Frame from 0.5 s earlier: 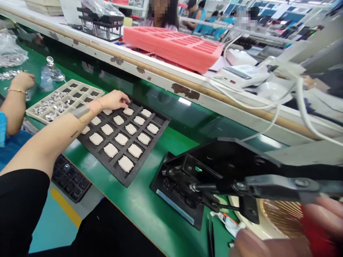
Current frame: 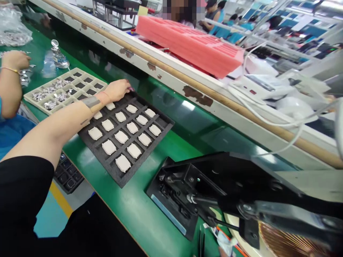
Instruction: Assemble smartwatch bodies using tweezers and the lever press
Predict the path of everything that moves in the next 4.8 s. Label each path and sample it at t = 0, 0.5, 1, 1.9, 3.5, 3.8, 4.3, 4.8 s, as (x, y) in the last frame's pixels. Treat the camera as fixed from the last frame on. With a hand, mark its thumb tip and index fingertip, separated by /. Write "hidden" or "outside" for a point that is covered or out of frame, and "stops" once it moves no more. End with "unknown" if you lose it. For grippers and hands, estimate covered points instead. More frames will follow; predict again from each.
black tweezers: (202, 243) outside outside outside outside stops
purple smartwatch body with battery: hidden (147, 215) (169, 254) (169, 250) outside outside (172, 241) (173, 237)
left hand: (130, 91)/(131, 92) (148, 219)/(154, 201) outside/(179, 245) outside/(181, 242) outside outside (180, 255)/(181, 227) (175, 250)/(174, 223)

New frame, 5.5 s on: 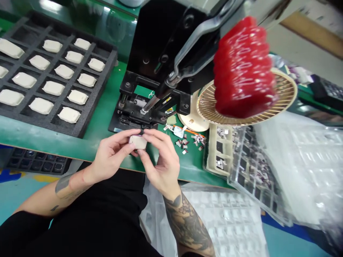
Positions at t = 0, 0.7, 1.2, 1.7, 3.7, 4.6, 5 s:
purple smartwatch body with battery: (138, 143) (129, 136) (128, 138) (127, 140) hidden hidden (137, 151)
beige watch back cover: (138, 141) (166, 155) (186, 160) (190, 162) stops
clear plastic tray of watch covers: (222, 221) (222, 221) (222, 221) (222, 221) (207, 222) (211, 236) outside
left hand: (136, 145)/(141, 130) (136, 142)/(135, 126) unknown
right hand: (141, 150)/(141, 137) (176, 161)/(174, 156) (180, 166)/(182, 159) (190, 197)/(192, 190) outside unknown

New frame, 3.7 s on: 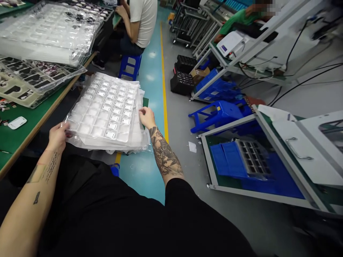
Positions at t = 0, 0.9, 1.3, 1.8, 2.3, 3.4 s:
purple watch back cover: hidden hidden (74, 98) outside outside outside
clear plastic tray of watch covers: (107, 111) (105, 111) (80, 122) (33, 118) stops
left hand: (71, 121)/(70, 122) (69, 126)/(69, 122) (64, 138)/(64, 135) outside outside outside

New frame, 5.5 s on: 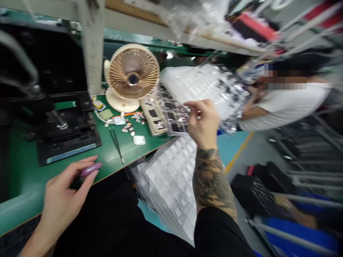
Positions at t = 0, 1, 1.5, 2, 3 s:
purple smartwatch body with battery: (91, 170) (91, 160) (88, 162) (103, 144) (64, 133)
purple watch back cover: (91, 168) (90, 159) (87, 160) (103, 143) (64, 133)
left hand: (98, 170)/(96, 162) (94, 160)/(95, 155) (92, 160)/(94, 156) (95, 164)/(96, 155) (52, 173)/(46, 157)
right hand: (192, 107)/(183, 104) (90, 167)/(84, 158) (93, 167)/(76, 161) (100, 146)/(97, 142) unknown

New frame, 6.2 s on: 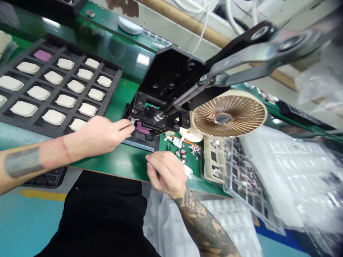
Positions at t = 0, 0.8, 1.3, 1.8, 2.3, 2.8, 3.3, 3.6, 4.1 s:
purple smartwatch body with battery: (143, 128) (143, 128) (143, 180) (126, 123) (110, 69) (110, 72) (113, 70) (112, 67) (112, 70)
purple watch back cover: (143, 128) hidden hidden hidden (110, 69) (110, 72) (113, 70) (112, 67) (112, 70)
left hand: (126, 133)/(137, 130) (139, 152)/(146, 142) (140, 186)/(146, 182) unknown
right hand: (152, 160)/(147, 158) (156, 158)/(152, 156) (153, 160)/(152, 159) (156, 160)/(154, 160) (155, 159)/(153, 159) stops

